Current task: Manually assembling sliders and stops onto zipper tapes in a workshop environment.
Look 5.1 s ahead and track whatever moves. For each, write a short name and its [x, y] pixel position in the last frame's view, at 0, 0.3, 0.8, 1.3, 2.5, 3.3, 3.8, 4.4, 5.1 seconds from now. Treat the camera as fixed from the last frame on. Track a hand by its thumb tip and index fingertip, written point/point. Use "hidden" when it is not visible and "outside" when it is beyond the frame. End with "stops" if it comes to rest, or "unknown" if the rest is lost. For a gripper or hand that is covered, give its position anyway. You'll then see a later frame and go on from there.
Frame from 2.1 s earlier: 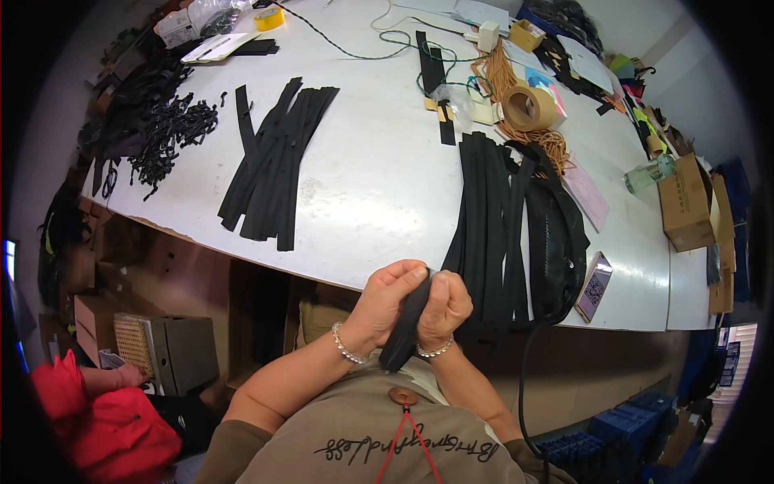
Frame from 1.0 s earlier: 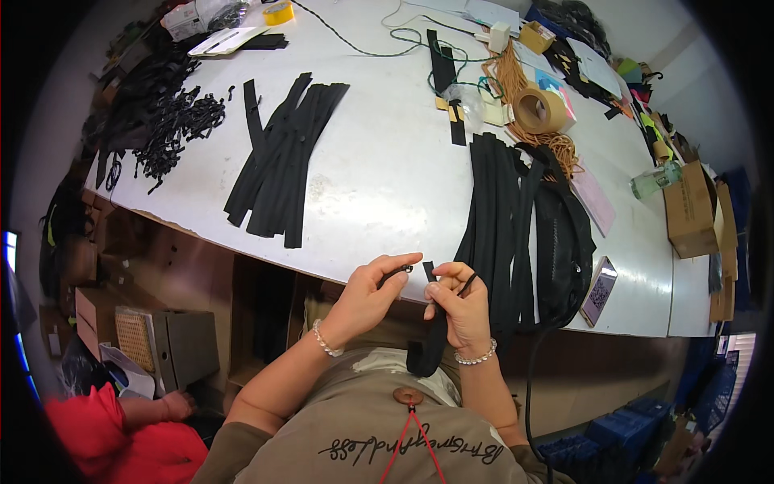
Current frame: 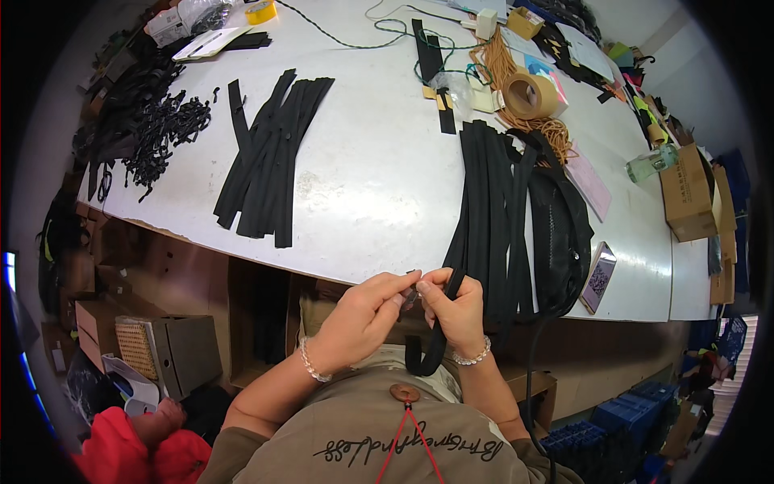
left hand: [402, 304]/[419, 277] [407, 298]/[419, 283] [399, 288]/[410, 276] [401, 293]/[405, 276] [400, 285]/[410, 284] [393, 286]/[398, 280] [394, 286]/[403, 283] [395, 285]/[405, 283] [399, 292]/[407, 288]
right hand: [422, 287]/[420, 287] [424, 284]/[419, 288] [445, 282]/[439, 285] [430, 307]/[434, 296] [433, 305]/[445, 275] [420, 310]/[414, 319] [423, 306]/[419, 321] stops

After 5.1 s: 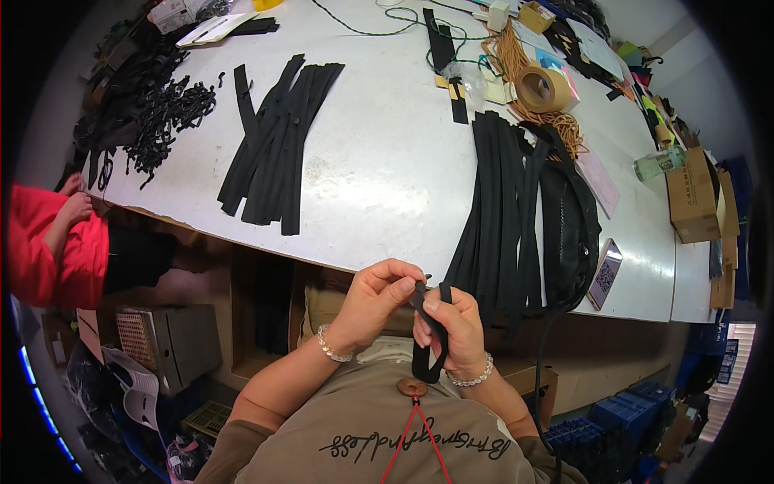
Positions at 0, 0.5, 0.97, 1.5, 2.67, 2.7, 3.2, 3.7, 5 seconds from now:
black zipper tape: [435, 347] [424, 351] [423, 351] [423, 352] [416, 332] [417, 332] [409, 338] [407, 348] [403, 354]
left hand: [411, 283]/[419, 279] [411, 292]/[425, 278] [413, 294]/[426, 282] [411, 296]/[424, 290] [409, 287]/[415, 275] [410, 288]/[415, 274] [399, 282]/[409, 266] [401, 295]/[406, 288] [402, 311]/[408, 307]
right hand: [431, 300]/[428, 317] [432, 302]/[427, 317] [431, 304]/[422, 315] [431, 309]/[425, 317] [436, 300]/[435, 297] [435, 299]/[433, 296] [424, 296]/[421, 302] [422, 302]/[426, 321] [417, 320]/[433, 333]

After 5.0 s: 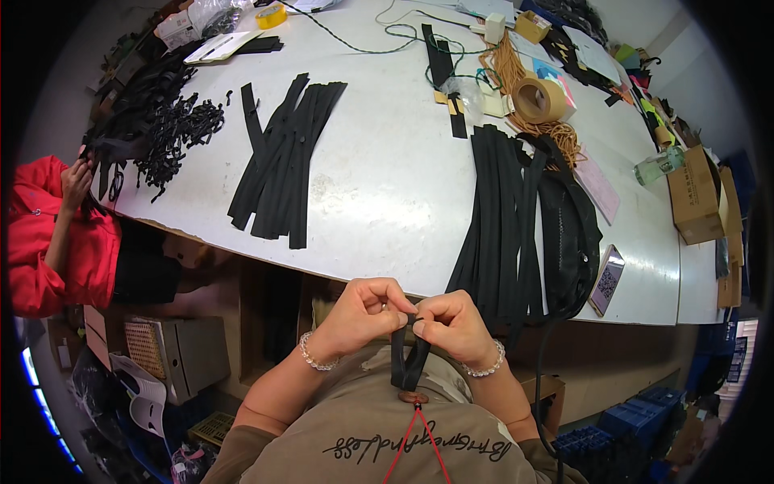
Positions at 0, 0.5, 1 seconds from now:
left hand: [404, 319]/[409, 315] [399, 306]/[408, 298] [401, 308]/[409, 304]
right hand: [418, 327]/[434, 340] [421, 316]/[427, 321] [419, 321]/[425, 324]

